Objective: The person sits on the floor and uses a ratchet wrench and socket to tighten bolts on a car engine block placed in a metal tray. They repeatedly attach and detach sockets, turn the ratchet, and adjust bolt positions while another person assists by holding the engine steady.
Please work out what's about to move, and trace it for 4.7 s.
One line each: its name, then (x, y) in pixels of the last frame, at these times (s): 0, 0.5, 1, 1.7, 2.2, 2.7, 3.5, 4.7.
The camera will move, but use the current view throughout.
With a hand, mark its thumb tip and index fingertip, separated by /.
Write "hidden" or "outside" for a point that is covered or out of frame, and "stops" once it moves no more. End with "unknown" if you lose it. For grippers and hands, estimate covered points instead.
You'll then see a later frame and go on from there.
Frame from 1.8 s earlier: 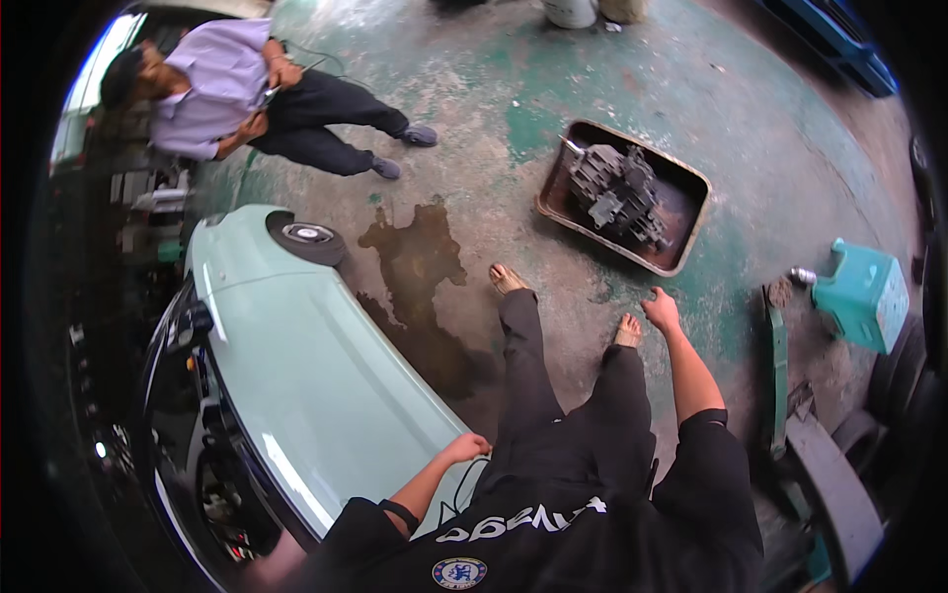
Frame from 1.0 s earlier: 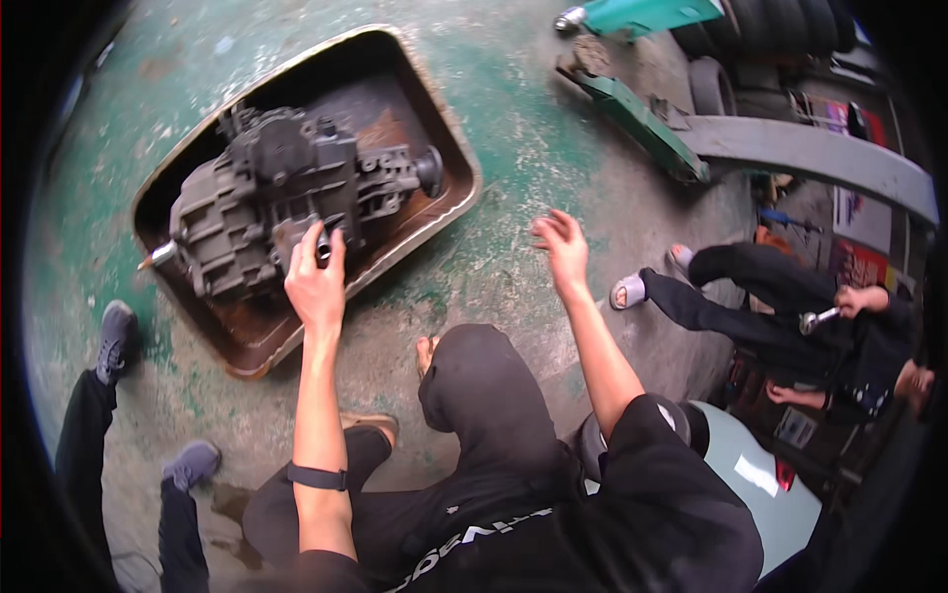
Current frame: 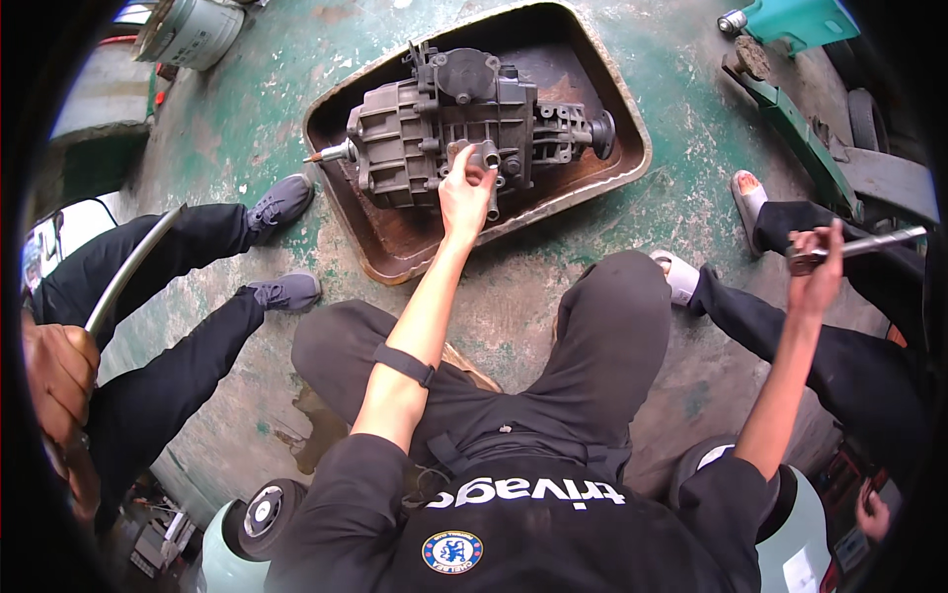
long deep steel socket: (490, 159) (483, 177) (523, 209) (570, 257) (575, 278) (571, 278) (537, 282) (542, 302)
steel ratchet wrench with round head: (852, 248) (607, 254) (591, 265) (595, 253) (598, 264) (601, 275) (608, 264) (608, 257)
left hand: (495, 173)/(475, 148) (494, 195)/(464, 182) (531, 234)/(496, 222) (562, 281)/(514, 233) (583, 283)/(551, 251) (597, 288)/(565, 252) (547, 287)/(536, 273) (551, 303)/(533, 307)
right hand: (835, 231)/(818, 235) (589, 287)/(591, 299) (584, 328)/(587, 339) (584, 345)/(586, 354) (580, 359)/(582, 367) (583, 352)/(585, 360) (600, 294)/(607, 298) (491, 205)/(478, 226)

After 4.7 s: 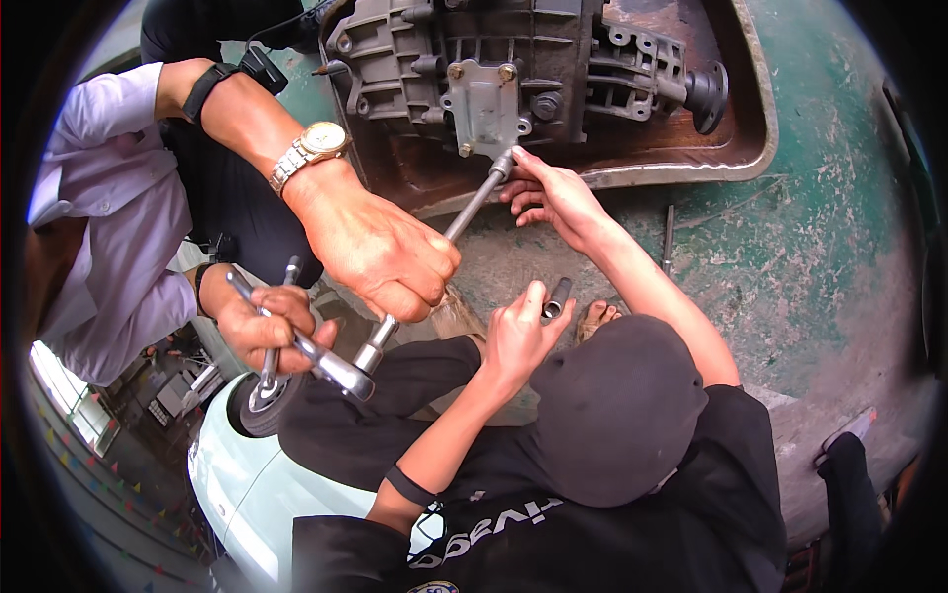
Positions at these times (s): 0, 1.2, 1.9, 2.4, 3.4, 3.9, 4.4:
long deep steel socket: (555, 299) (530, 296) (515, 249) (498, 187) (503, 173) stops
short steel socket: (504, 165) (544, 199) (614, 174) (607, 204) (569, 166) (540, 158) (521, 55)
steel ratchet wrench with round head: (668, 245) (668, 245) (668, 245) (668, 245) (668, 245) (668, 245) (660, 275)
left hand: (566, 304)/(540, 302) (543, 301)/(514, 300) (525, 253)/(495, 257) (511, 188)/(483, 195) (516, 162)/(498, 165) (529, 171)/(498, 167) (524, 170)/(496, 168)
right hand: (518, 154)/(500, 176) (547, 217)/(513, 178) (657, 180)/(595, 194) (579, 247)/(588, 191) (582, 181)/(548, 169) (540, 171)/(517, 171) (657, 237)/(665, 229)

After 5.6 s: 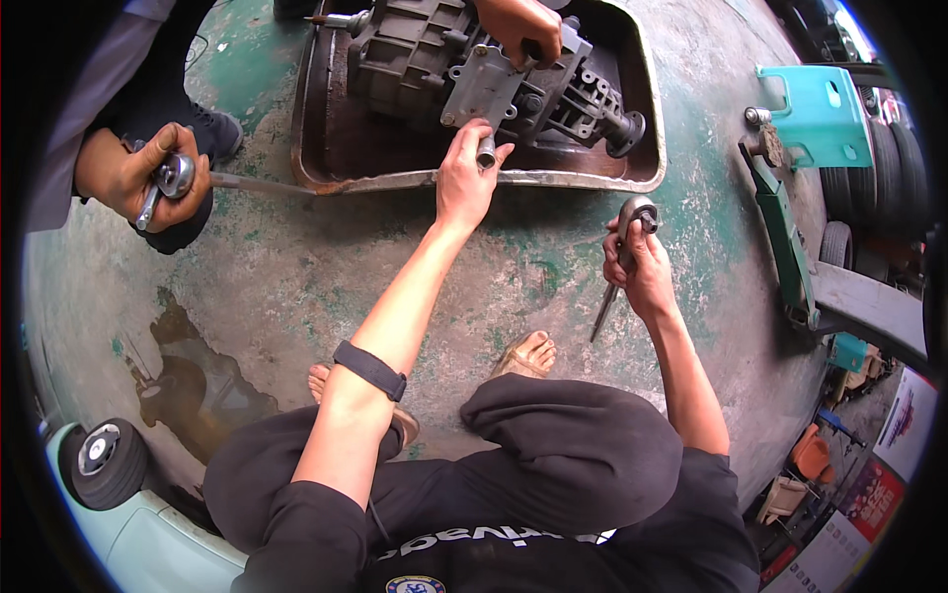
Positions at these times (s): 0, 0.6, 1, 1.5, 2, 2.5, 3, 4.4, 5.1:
long deep steel socket: (486, 151) (495, 130) (495, 135) (496, 141) (503, 141) hidden hidden hidden (484, 138)
steel ratchet wrench with round head: (621, 264) (594, 269) (620, 257) (557, 245) (532, 231) (492, 212) (515, 207) (544, 194) (514, 214)
left hand: (514, 147)/(487, 131) (510, 135)/(488, 121) (517, 141)/(491, 124) (515, 144)/(495, 127) (507, 149)/(497, 122) (498, 154)/(493, 120) (497, 155)/(494, 124) (480, 154)/(480, 125) (437, 137)/(479, 126)
right hand: (638, 225)/(611, 226) (636, 217)/(592, 217) (586, 240)/(616, 206) (577, 205)/(587, 204) (505, 212)/(520, 183) (482, 167)/(503, 157) (487, 195)/(502, 155) (498, 162)/(502, 187) (471, 178)/(472, 203)

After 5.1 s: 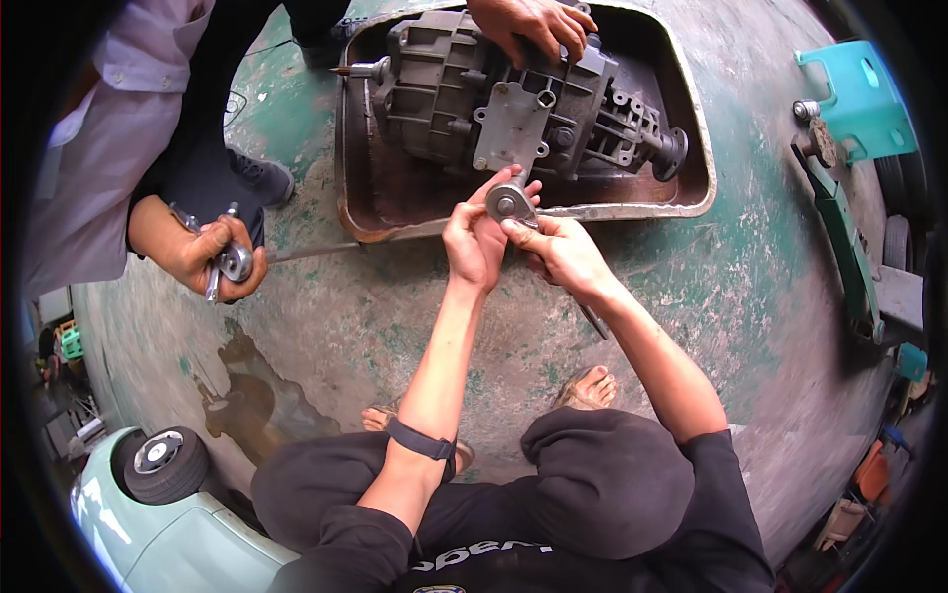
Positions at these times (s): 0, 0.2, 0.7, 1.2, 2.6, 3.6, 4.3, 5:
steel ratchet wrench with round head: (548, 261) (540, 269) (504, 261) (513, 255) (546, 250) (572, 259) (548, 269) (563, 254)
left hand: (469, 184)/(513, 166) (478, 171)/(514, 170) (473, 178)/(498, 178) (481, 156)/(500, 203) (538, 146)/(526, 187) (540, 157)/(543, 193) (564, 145)/(551, 180) (571, 139)/(571, 170)
right hand: (506, 224)/(512, 247) (498, 227)/(491, 247) (473, 251)/(482, 261) (483, 250)/(490, 252) (526, 257)/(553, 263) (555, 276)/(571, 272) (563, 222)/(537, 244) (548, 256)/(555, 276)

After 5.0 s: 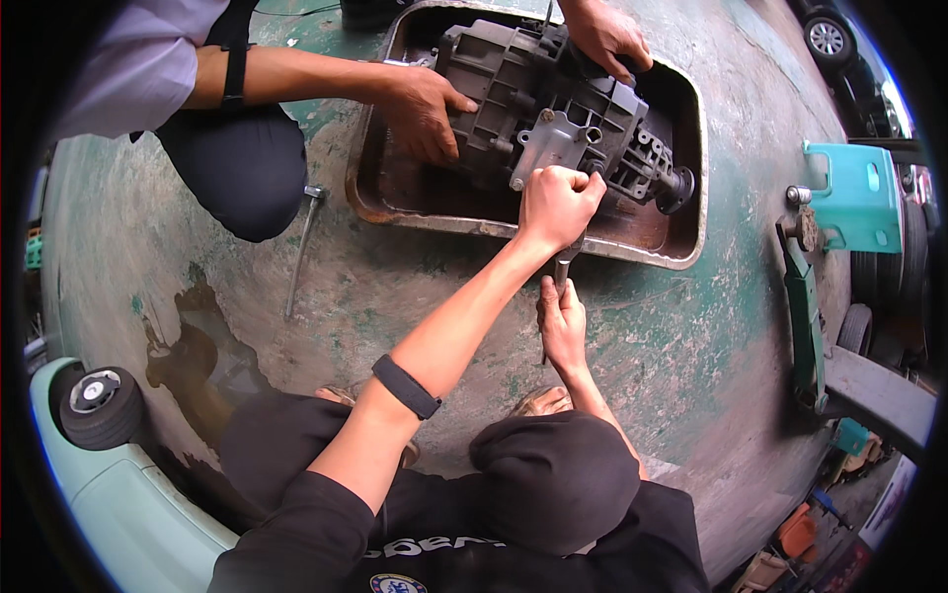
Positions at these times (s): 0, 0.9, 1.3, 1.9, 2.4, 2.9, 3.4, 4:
long deep steel socket: hidden hidden hidden (532, 272) (572, 243) (560, 209) (565, 210) hidden
steel ratchet wrench with round head: (560, 277) (598, 272) (585, 277) (564, 324) (598, 283) (639, 220) (640, 216) hidden
left hand: (598, 175)/(587, 203) (589, 208)/(573, 220) (587, 213)/(571, 221) (558, 265)/(532, 261) (569, 255)/(563, 243) (549, 198)/(558, 203) (554, 200)/(571, 221) (527, 151)/(512, 169)
right hand: (544, 276)/(544, 295) (581, 277)/(587, 283) (564, 289)/(566, 296) (562, 330)/(577, 339) (562, 276)/(584, 266) (577, 249)/(581, 213) (583, 251)/(590, 210) (565, 224)/(569, 207)

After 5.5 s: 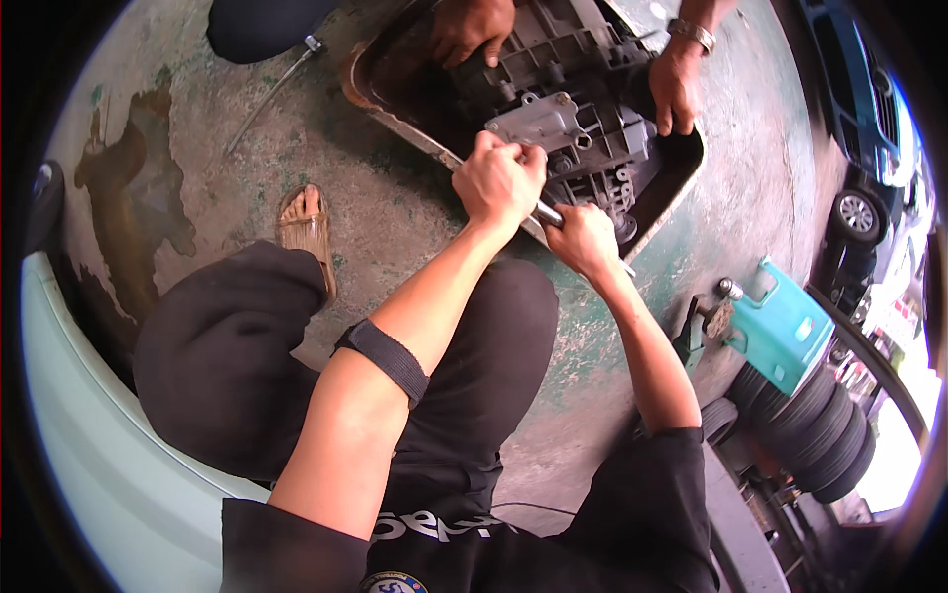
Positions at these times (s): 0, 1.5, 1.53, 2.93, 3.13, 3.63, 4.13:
steel ratchet wrench with round head: (555, 218) (563, 220) (563, 224) (583, 235) (574, 231) (601, 187) (592, 194)
left hand: (533, 144)/(520, 155) (547, 170)/(527, 191) (547, 168)/(527, 191) (562, 204)/(564, 191) (517, 191)/(522, 183) (544, 164)/(541, 149) (552, 187)/(556, 174)
right hand: (552, 222)/(555, 218) (552, 247)/(567, 253) (552, 247)/(568, 252) (587, 251)/(591, 263) (604, 256)/(605, 250) (638, 196)/(634, 192) (592, 207)/(629, 217)

